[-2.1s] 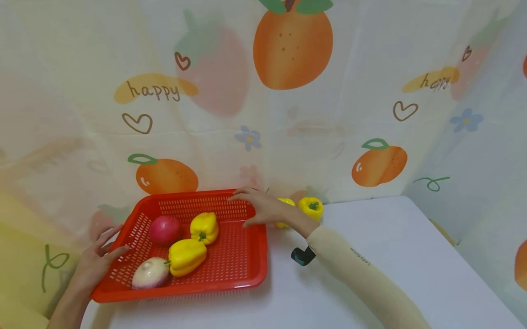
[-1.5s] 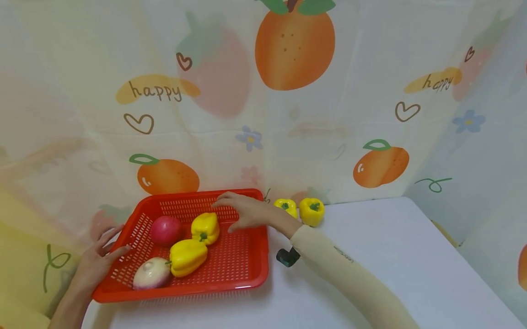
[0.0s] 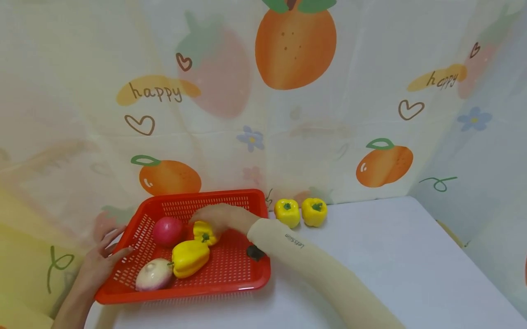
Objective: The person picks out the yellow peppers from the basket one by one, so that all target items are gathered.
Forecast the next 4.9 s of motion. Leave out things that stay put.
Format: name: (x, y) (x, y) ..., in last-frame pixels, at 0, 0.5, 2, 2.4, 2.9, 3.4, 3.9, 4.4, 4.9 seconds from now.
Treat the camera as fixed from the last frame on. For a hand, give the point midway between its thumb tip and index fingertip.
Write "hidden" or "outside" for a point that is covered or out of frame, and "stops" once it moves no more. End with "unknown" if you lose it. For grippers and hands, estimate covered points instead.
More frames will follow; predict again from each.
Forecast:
yellow bell pepper: (206, 232) (206, 235) (206, 227) (208, 225) (213, 219) (222, 211) (237, 205) (242, 201) (249, 197)
right hand: (198, 233) (196, 238) (199, 227) (202, 224) (208, 218) (216, 210) (230, 203) (238, 196) (246, 192)

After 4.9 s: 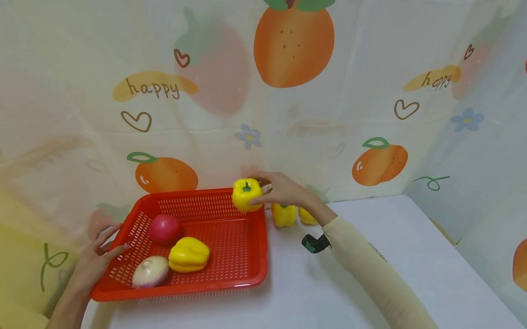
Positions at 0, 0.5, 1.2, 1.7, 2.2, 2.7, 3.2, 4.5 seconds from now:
yellow bell pepper: (247, 195) (261, 187) (286, 183) (298, 183) (315, 184) (331, 186) (337, 191) (339, 208)
right hand: (244, 190) (257, 183) (283, 179) (295, 179) (312, 180) (328, 183) (332, 188) (336, 202)

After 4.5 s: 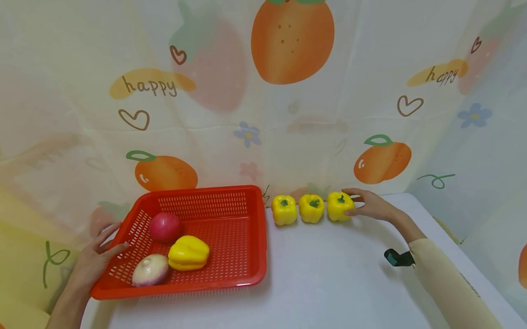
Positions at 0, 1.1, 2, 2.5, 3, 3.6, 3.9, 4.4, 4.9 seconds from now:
right hand: (337, 201) (343, 192) (327, 186) (315, 186) (308, 187) (299, 187) (291, 187) (279, 188) (265, 187)

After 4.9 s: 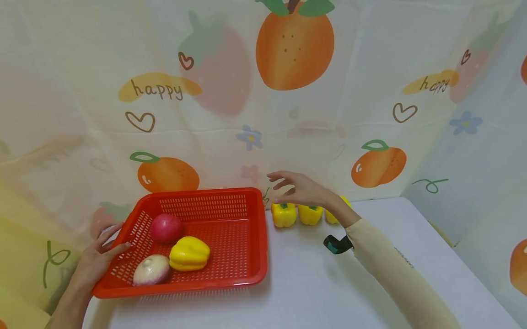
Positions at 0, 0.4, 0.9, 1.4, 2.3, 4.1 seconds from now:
right hand: (266, 189) (256, 192) (236, 198) (221, 206) (191, 227) (175, 253)

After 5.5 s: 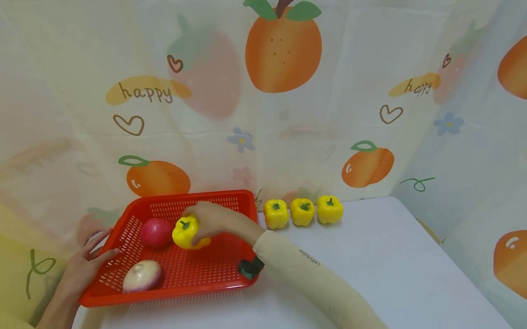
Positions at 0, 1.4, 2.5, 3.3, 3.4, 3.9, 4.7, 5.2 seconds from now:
yellow bell pepper: (190, 232) (206, 220) (222, 214) (244, 203) (248, 202) (260, 199) (280, 198) (296, 197)
right hand: (184, 231) (202, 217) (217, 211) (239, 200) (243, 198) (256, 196) (276, 195) (291, 194)

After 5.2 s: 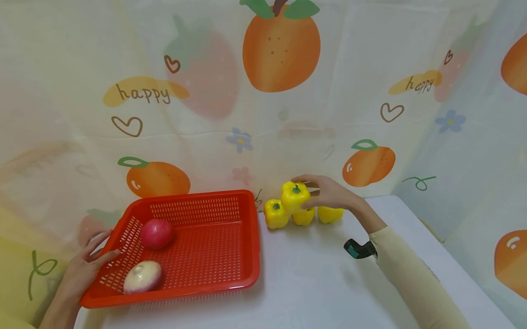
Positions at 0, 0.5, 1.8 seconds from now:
yellow bell pepper: (296, 197) (313, 194) (358, 189)
right hand: (290, 194) (309, 190) (353, 186)

